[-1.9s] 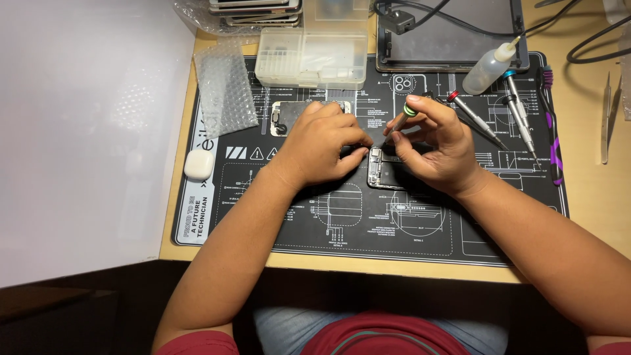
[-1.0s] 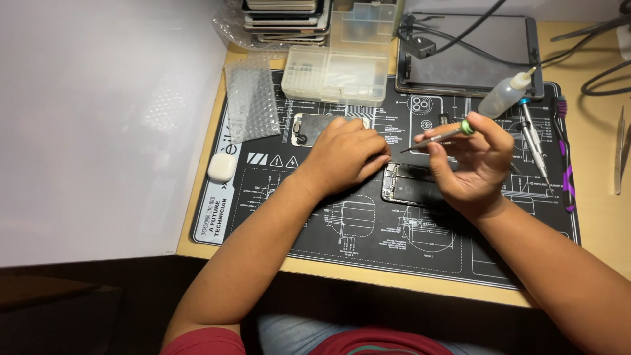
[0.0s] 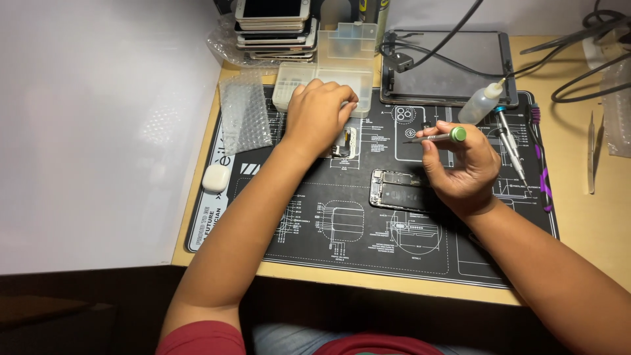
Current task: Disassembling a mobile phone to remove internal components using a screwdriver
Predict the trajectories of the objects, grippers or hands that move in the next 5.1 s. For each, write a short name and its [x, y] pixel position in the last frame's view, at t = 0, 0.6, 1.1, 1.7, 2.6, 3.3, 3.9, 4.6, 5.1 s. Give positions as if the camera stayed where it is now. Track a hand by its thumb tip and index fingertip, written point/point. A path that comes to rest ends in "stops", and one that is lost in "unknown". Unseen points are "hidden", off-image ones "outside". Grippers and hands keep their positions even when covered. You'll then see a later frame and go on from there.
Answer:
green-capped screwdriver: [439, 137] [461, 124] [446, 131] [445, 130] [444, 132] [424, 150] [422, 146] [397, 175] [389, 176]
left hand: [354, 104]/[352, 104] [358, 100]/[355, 101] [350, 100]/[347, 98] [348, 100]/[348, 99] [348, 100]/[350, 98] [373, 184]/[369, 173] [375, 186]/[377, 166] [370, 218]/[378, 163] [369, 216]/[378, 163]
right hand: [428, 142]/[439, 127] [454, 132]/[495, 102] [440, 138]/[467, 104] [439, 139]/[465, 105] [437, 141]/[463, 108] [416, 159]/[448, 128] [427, 151]/[409, 126] [386, 190]/[388, 185] [387, 189]/[390, 183]

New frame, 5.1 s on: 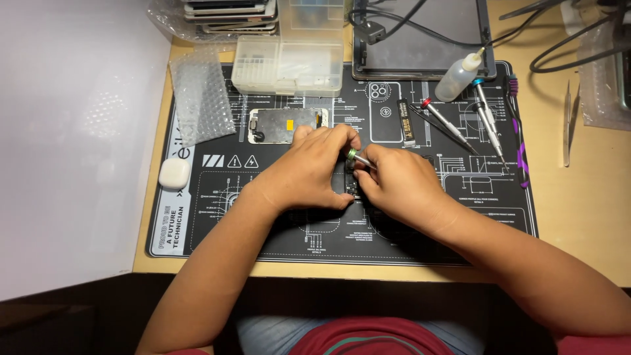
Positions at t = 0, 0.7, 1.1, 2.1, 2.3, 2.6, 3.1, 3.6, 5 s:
green-capped screwdriver: [365, 162] [403, 134] [411, 123] [424, 123] [421, 121] [418, 122] [400, 148] [407, 128] hidden
left hand: [346, 207]/[352, 150] [353, 189]/[353, 157] [352, 176]/[346, 162] [347, 165]/[347, 165] [342, 161]/[341, 160] [348, 197]/[345, 160] [350, 204]/[351, 158] stops
right hand: [364, 176]/[367, 169] [387, 144]/[390, 145] [393, 129]/[400, 138] [420, 114]/[409, 108] [416, 125]/[408, 101] [406, 130]/[432, 72] [389, 157]/[422, 122] [413, 140]/[412, 129] [449, 117]/[456, 113]

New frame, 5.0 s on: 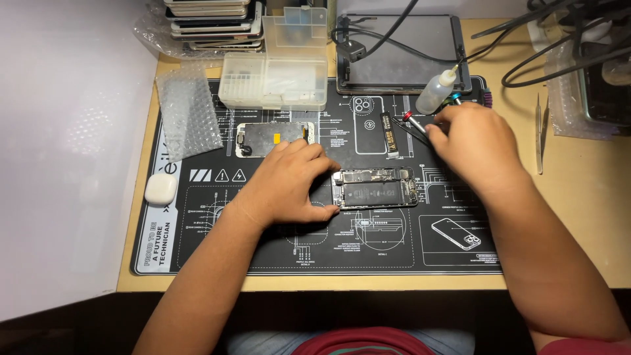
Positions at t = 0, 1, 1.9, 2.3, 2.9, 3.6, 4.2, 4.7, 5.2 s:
red-capped screwdriver: [424, 131] [375, 165] [347, 187] [346, 188] [344, 193] [342, 191] [338, 190] [347, 195] [346, 187]
left hand: [336, 213]/[335, 170] [336, 216]/[327, 174] [333, 213]/[325, 173] [333, 213]/[324, 173] [340, 215]/[338, 175] [345, 208]/[341, 197] [342, 205]/[336, 186] [327, 192]/[326, 186] [325, 195]/[324, 188]
right hand: [430, 128]/[437, 124] [366, 172]/[376, 141] [346, 189]/[349, 174] [345, 189]/[346, 176] [340, 197]/[338, 186] [347, 190]/[344, 187] [340, 194]/[341, 188] [347, 194]/[347, 183] [343, 192]/[342, 172]

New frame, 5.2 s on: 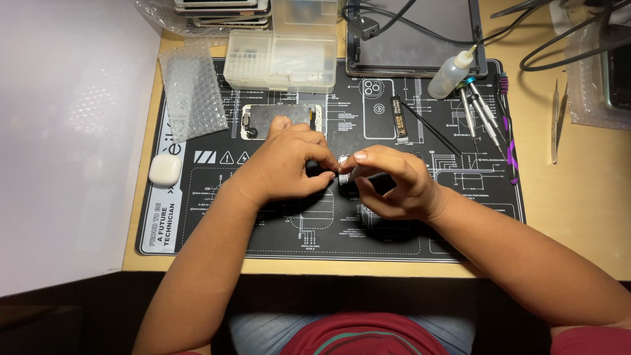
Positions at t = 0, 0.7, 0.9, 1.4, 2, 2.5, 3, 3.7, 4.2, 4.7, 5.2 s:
red-capped screwdriver: [354, 171] [365, 154] [364, 154] [359, 164] [355, 166] [349, 172] [350, 171] [350, 171] [349, 170] [351, 163] [354, 159]
right hand: [351, 176]/[351, 155] [360, 165]/[375, 131] [358, 165]/[374, 133] [353, 175]/[365, 146] [350, 175]/[355, 151] [343, 176]/[341, 162] [340, 190]/[349, 157] [345, 177]/[346, 160] [338, 185]/[342, 152] [342, 175]/[344, 146] [347, 173]/[354, 136]

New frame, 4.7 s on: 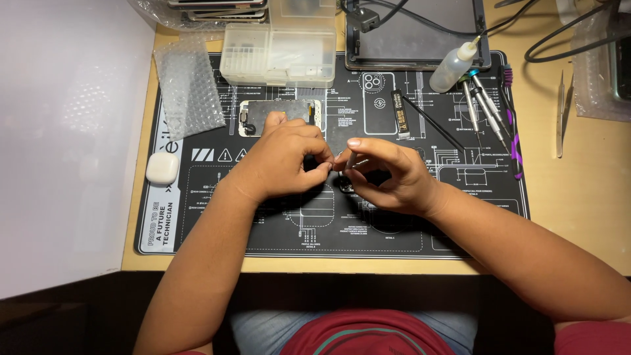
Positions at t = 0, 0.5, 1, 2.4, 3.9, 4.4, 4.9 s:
red-capped screwdriver: [351, 160] [354, 155] [361, 148] [378, 133] [390, 122] [396, 121] [383, 146]
left hand: [331, 169]/[322, 166] [330, 173]/[324, 168] [333, 177]/[330, 174] [329, 147]/[325, 145] [296, 66]/[296, 66] [356, 137]/[358, 122] [361, 139]/[366, 133]
right hand: [342, 172]/[344, 143] [347, 170]/[354, 132] [351, 162]/[367, 124] [368, 146]/[397, 105] [381, 136]/[410, 102] [383, 133]/[408, 93] [375, 163]/[401, 128]

